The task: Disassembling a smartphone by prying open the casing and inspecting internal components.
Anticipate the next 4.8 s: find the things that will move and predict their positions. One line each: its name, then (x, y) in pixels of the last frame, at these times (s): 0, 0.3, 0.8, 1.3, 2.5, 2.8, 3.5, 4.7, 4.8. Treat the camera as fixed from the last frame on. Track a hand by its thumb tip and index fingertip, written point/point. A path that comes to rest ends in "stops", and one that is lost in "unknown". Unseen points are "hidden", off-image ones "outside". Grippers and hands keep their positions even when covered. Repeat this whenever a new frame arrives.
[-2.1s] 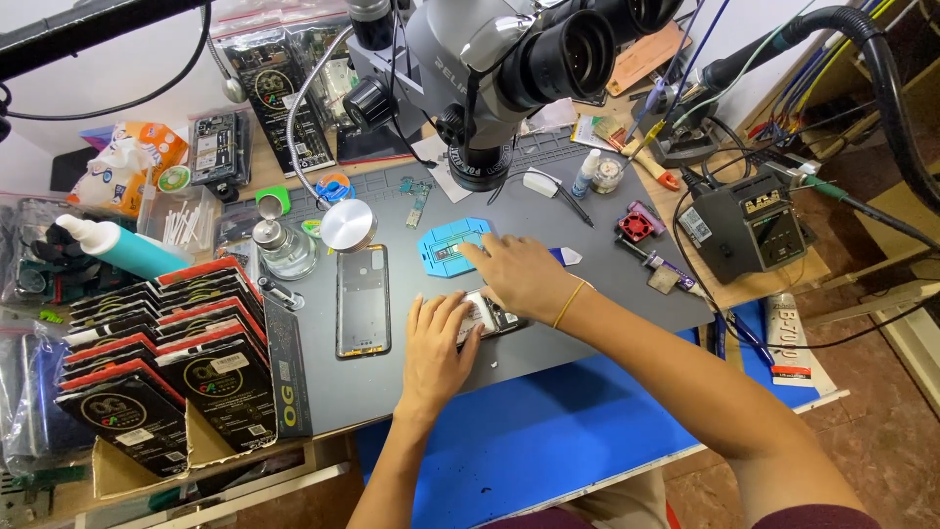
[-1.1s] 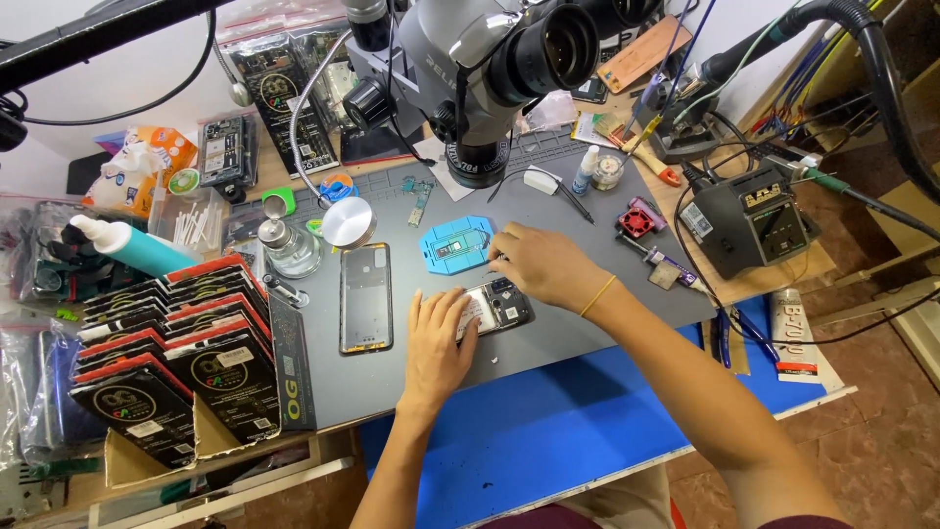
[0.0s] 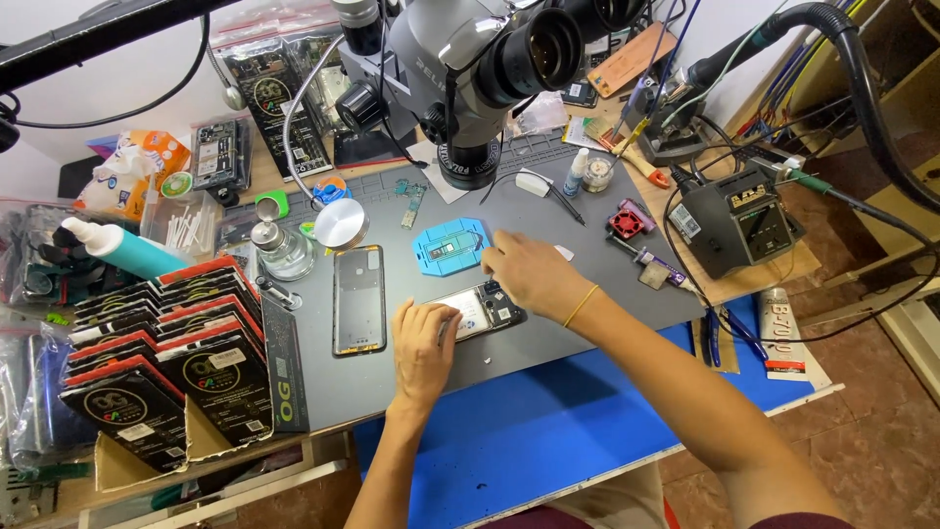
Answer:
dark metal tweezers: hidden hidden (498, 264) hidden hidden (495, 256) (517, 262) stops
left hand: (460, 315)/(457, 313) (456, 316)/(457, 311) (460, 316)/(459, 312) (459, 317)/(458, 312) (452, 318)/(454, 307) (447, 318)/(445, 312) (451, 318)/(443, 327) (368, 309)/(356, 322) (368, 309)/(354, 320)
right hand: (496, 274)/(499, 269) (492, 277)/(503, 266) (498, 273)/(502, 265) (482, 277)/(486, 265) (494, 262)/(498, 250) (494, 264)/(497, 257) (502, 269)/(506, 269) (511, 263)/(522, 264) (511, 261)/(522, 265)

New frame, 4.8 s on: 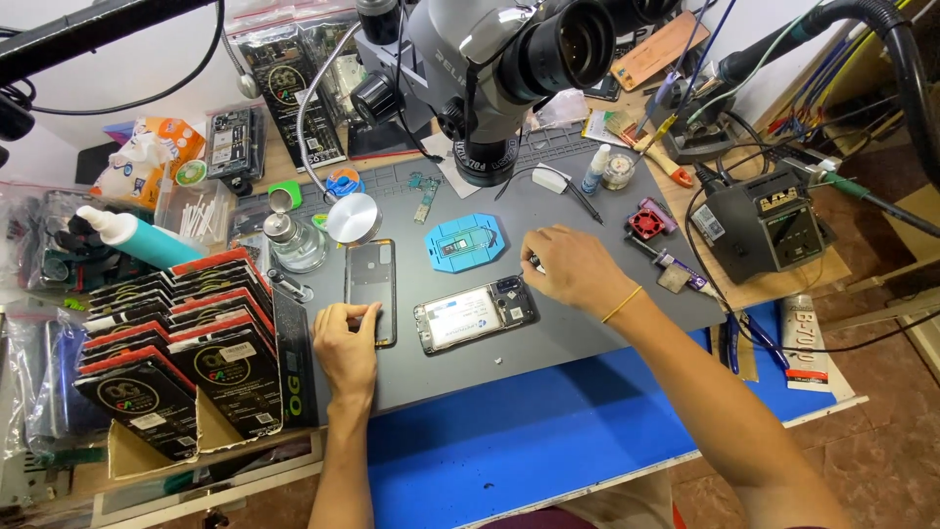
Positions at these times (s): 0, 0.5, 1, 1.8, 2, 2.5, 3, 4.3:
dark metal tweezers: (535, 262) hidden hidden (518, 286) (532, 276) (538, 273) hidden (526, 269)
left hand: (378, 303)/(364, 314) (379, 303)/(372, 304) (408, 298)/(407, 293) (485, 316)/(481, 305) (477, 313)/(474, 313) (482, 316)/(472, 319) (481, 316)/(472, 320) (465, 311)/(466, 299)
right hand: (525, 259)/(536, 264) (511, 256)/(535, 263) (515, 254)/(523, 242) (510, 287)/(507, 286) (524, 277)/(524, 277) (529, 273)/(535, 277) (509, 305)/(503, 271) (517, 273)/(513, 267)

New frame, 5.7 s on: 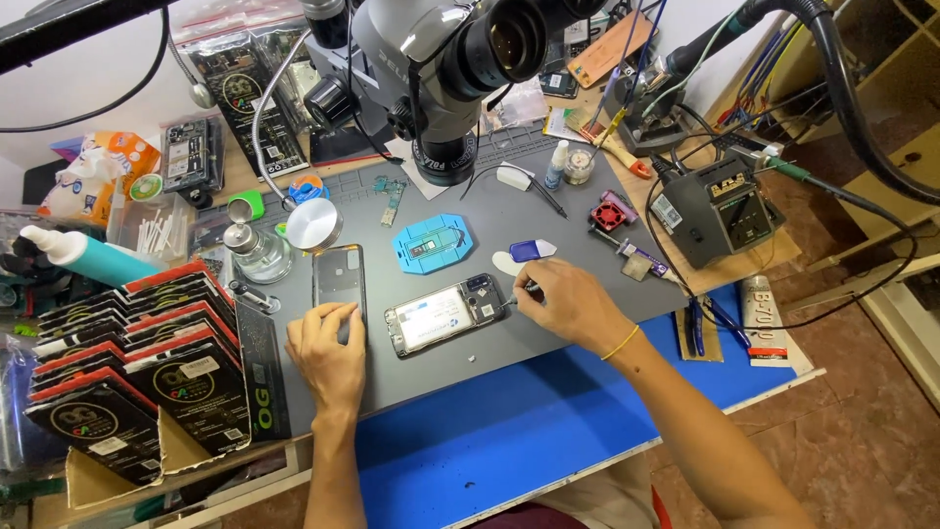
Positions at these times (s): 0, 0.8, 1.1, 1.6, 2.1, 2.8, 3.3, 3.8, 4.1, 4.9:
dark metal tweezers: (524, 291) hidden hidden (501, 284) (523, 296) hidden hidden hidden hidden (508, 293)
left hand: (354, 312)/(355, 311) (455, 320)/(459, 313) (456, 320)/(459, 314) (470, 324)/(462, 309) (460, 322)/(460, 308) (460, 323)/(462, 313) (488, 321)/(480, 311) (492, 316)/(490, 307) (492, 317)/(488, 308) (494, 320)/(489, 316)
right hand: (515, 292)/(523, 292) (496, 307)/(491, 281) (498, 306)/(498, 273) (502, 291)/(499, 283) (516, 301)/(522, 298) (493, 303)/(515, 297) (474, 315)/(486, 286) (490, 305)/(484, 304) (506, 309)/(466, 292) (503, 299)/(501, 289)

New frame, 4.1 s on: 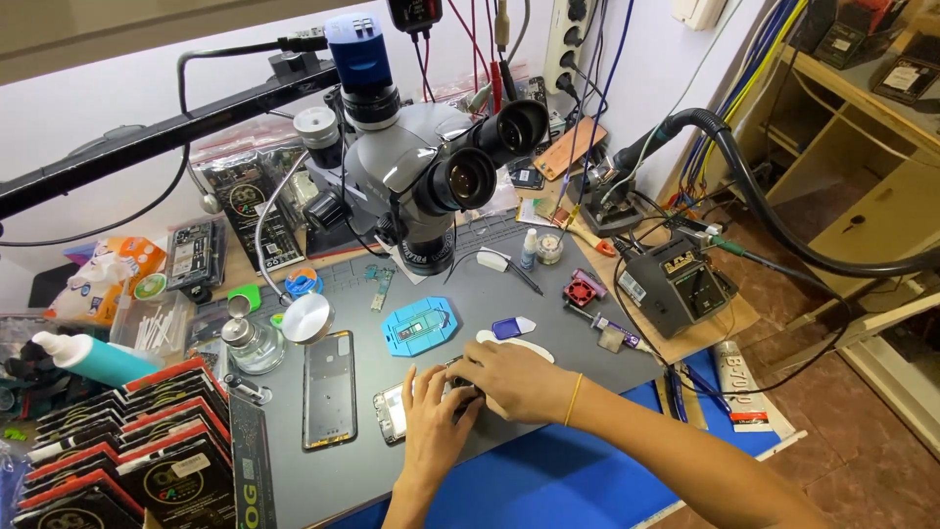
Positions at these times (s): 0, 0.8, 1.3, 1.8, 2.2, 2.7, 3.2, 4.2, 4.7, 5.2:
dark metal tweezers: hidden (490, 374) (509, 370) (510, 370) (507, 370) (509, 368) (536, 355) (545, 363) (527, 373) (493, 383)
left hand: (477, 398)/(472, 389) (479, 401)/(473, 396) (464, 395)/(465, 392) (460, 395)/(460, 392) (461, 396)/(461, 394) (467, 397)/(467, 397) (472, 399)/(481, 399) (469, 391)/(480, 402) (433, 393)/(431, 395) (416, 398)/(420, 415)
right hand: (489, 389)/(450, 374) (485, 380)/(483, 369) (500, 370)/(501, 362) (502, 371)/(500, 363) (501, 369)/(500, 362) (503, 367)/(502, 359) (536, 350)/(535, 349) (541, 356)/(538, 354) (523, 369)/(522, 366) (482, 387)/(484, 384)

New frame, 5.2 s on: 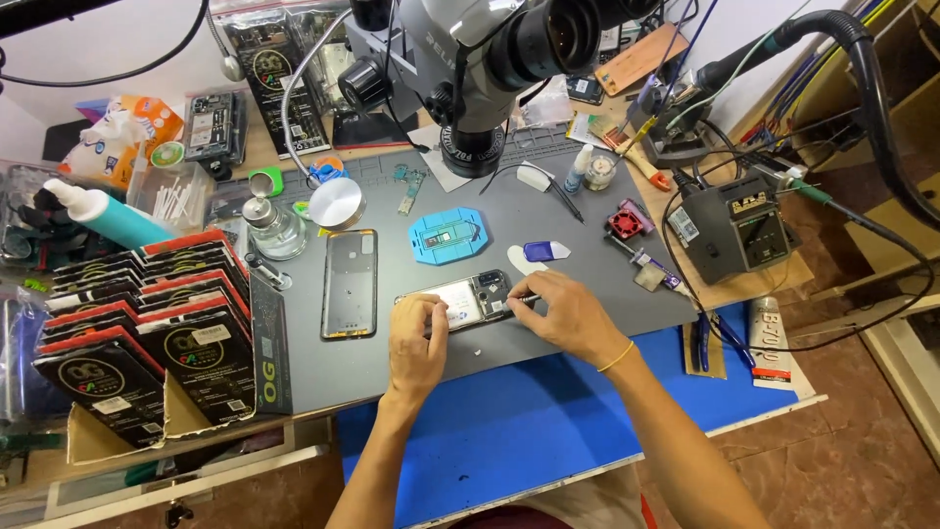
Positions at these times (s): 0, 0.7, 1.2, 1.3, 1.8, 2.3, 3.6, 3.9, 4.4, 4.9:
dark metal tweezers: (523, 300) hidden hidden hidden hidden (508, 282) (556, 263) stops
left hand: (439, 305)/(441, 321) (449, 305)/(441, 312) (450, 305)/(446, 307) (451, 307)/(447, 307) (448, 306)/(450, 301) (464, 315)/(460, 318) (469, 315)/(465, 296) (483, 311)/(473, 300) (474, 309)/(471, 308) (348, 304)/(343, 302)
right hand: (511, 302)/(513, 300) (496, 313)/(495, 309) (477, 297)/(490, 287) (491, 311)/(477, 295) (482, 316)/(481, 284) (507, 292)/(501, 284) (557, 263)/(553, 257) stops

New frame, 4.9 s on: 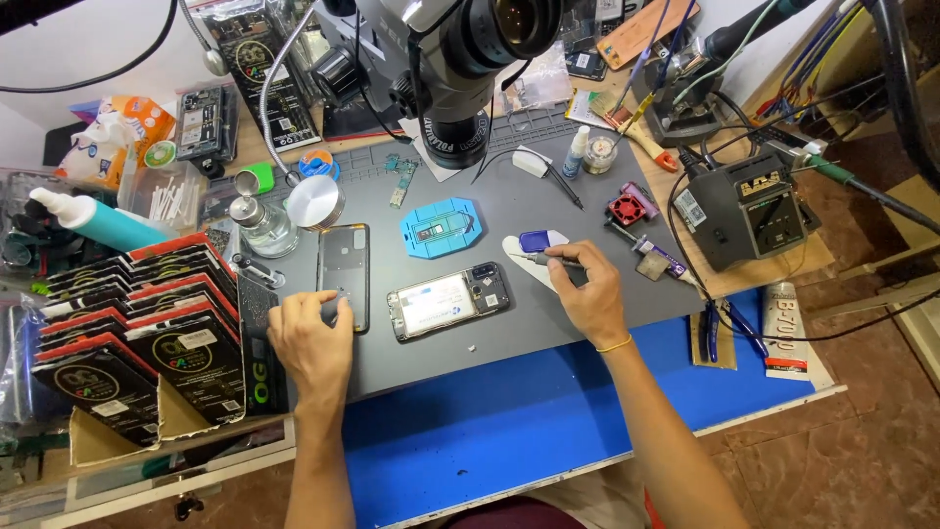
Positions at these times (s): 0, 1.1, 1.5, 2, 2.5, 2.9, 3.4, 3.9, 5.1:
dark metal tweezers: (552, 260) (551, 266) (549, 264) (512, 264) (451, 287) (427, 295) (490, 264) (562, 240) (558, 258)
left hand: (339, 303)/(334, 301) (471, 299)/(468, 294) (473, 299)/(470, 290) (455, 294)/(468, 282) (435, 298)/(442, 294) (433, 307)/(435, 306) (441, 306)/(445, 294) (480, 293)/(470, 287) (344, 280)/(345, 282)
right hand: (553, 260)/(549, 256) (551, 261)/(545, 255) (550, 261)/(544, 256) (531, 259)/(511, 256) (471, 280)/(453, 277) (447, 286)/(433, 287) (510, 265)/(491, 257) (584, 247)/(571, 234) (555, 258)/(554, 248)

